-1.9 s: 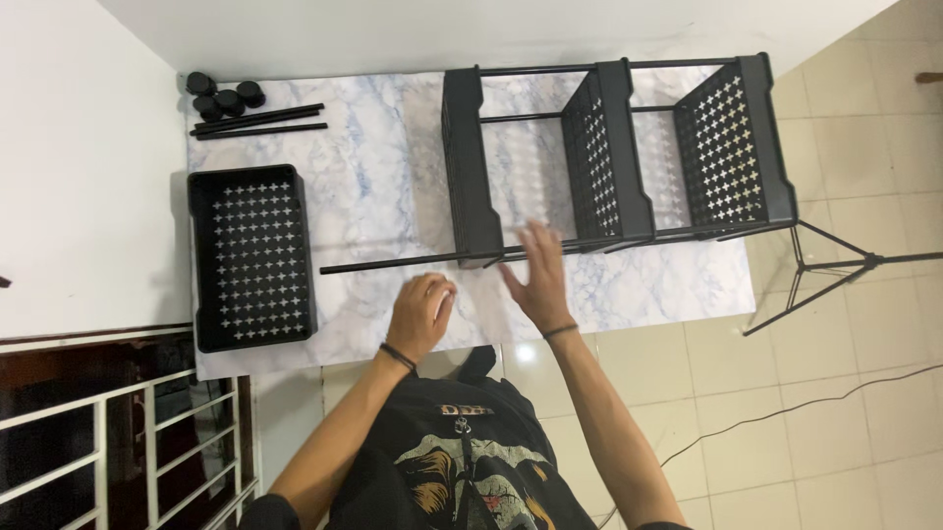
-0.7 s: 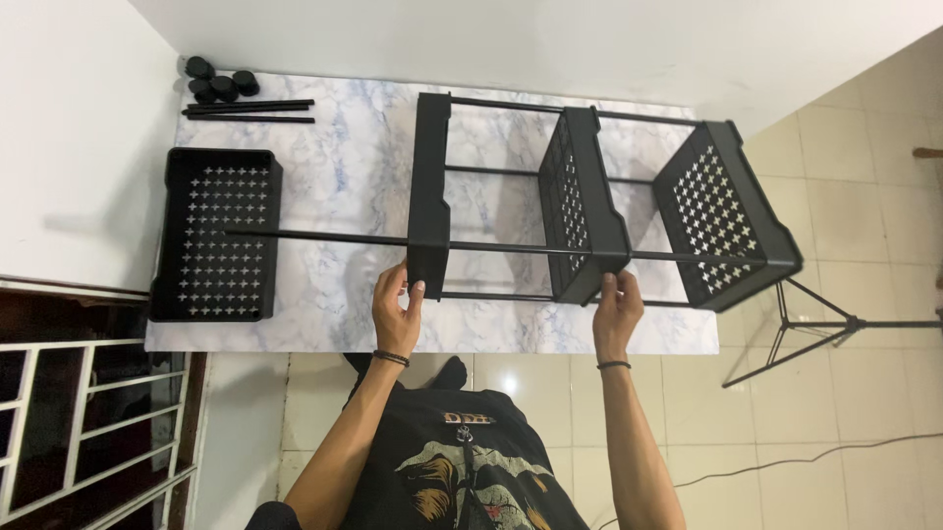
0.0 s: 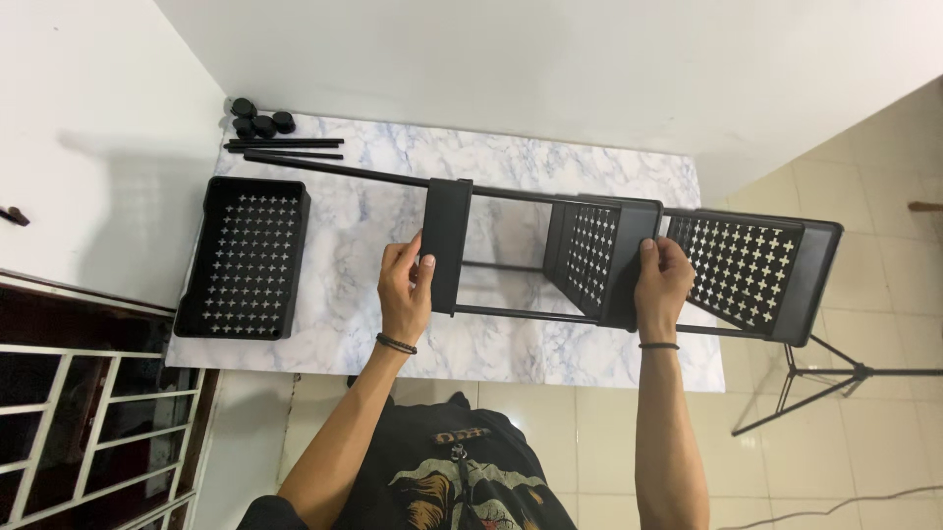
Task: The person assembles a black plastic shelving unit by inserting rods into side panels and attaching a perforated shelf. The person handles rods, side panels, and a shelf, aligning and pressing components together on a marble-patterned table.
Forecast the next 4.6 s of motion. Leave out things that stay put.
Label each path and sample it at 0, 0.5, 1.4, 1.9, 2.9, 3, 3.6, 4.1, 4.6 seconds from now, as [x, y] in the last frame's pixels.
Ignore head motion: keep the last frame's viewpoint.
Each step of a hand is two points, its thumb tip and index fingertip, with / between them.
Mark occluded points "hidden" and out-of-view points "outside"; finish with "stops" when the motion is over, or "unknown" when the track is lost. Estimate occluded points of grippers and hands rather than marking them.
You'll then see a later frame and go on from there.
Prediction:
black three-tier shelving unit: [601, 259] [597, 203] [596, 193] [586, 177] [588, 173] [588, 172] [599, 174] stops
black rod: [287, 153] [287, 153] [287, 153] [287, 153] [287, 153] [287, 153] [287, 153] [287, 153] [284, 132]
left hand: [433, 253]/[426, 229] [434, 177]/[426, 160] [427, 148]/[423, 131] [317, 68]/[296, 39] [322, 86]/[303, 64] [324, 87]/[304, 65] [297, 99]/[288, 81] [261, 145]/[265, 141] [230, 160]/[236, 154]
right hand: [648, 241]/[646, 242] [632, 170]/[635, 166] [633, 139]/[654, 132] [457, 106]/[474, 72] [457, 109]/[477, 81] [457, 108]/[476, 80] [455, 107]/[479, 71] [321, 168]/[321, 155] [336, 155]/[332, 132]

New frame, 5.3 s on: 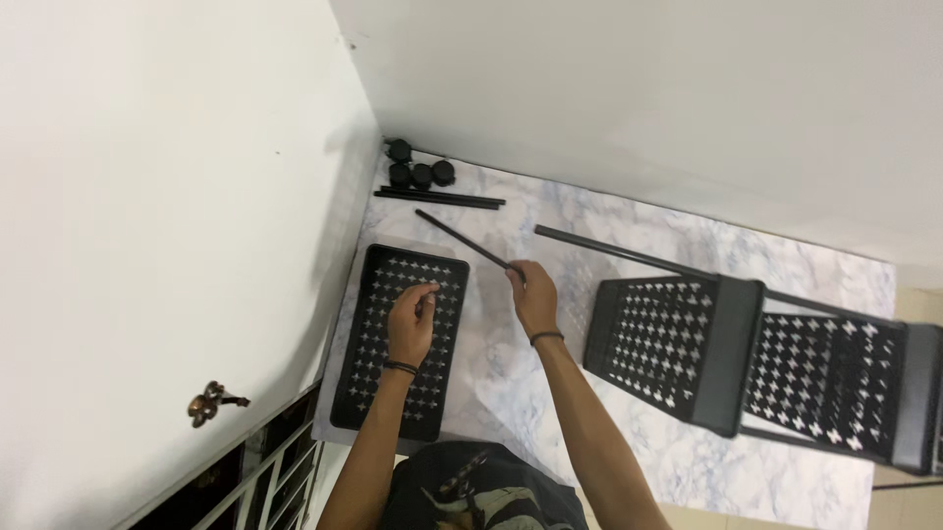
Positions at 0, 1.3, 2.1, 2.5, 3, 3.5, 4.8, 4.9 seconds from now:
black rod: [467, 241] [585, 418] [589, 411] [584, 401] stops
left hand: [431, 295]/[436, 285] [598, 410]/[595, 396] [603, 406]/[608, 392] [609, 403]/[580, 387] [617, 390]/[577, 397] [616, 402]/[631, 394] [610, 404]/[593, 390] [615, 407]/[593, 389]
right hand: [509, 271]/[513, 266] [655, 446]/[708, 382] [652, 440]/[700, 377] [652, 435]/[700, 375] [648, 431]/[700, 371] stops

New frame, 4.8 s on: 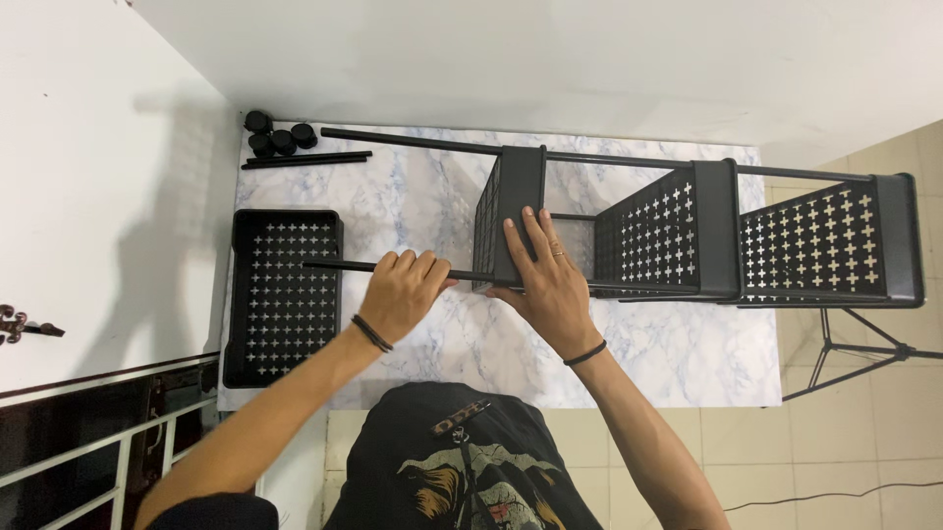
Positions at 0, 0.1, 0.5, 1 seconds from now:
left hand: [456, 281]/[437, 272] [459, 282]/[436, 271] [473, 272]/[428, 282] [463, 287]/[461, 258]

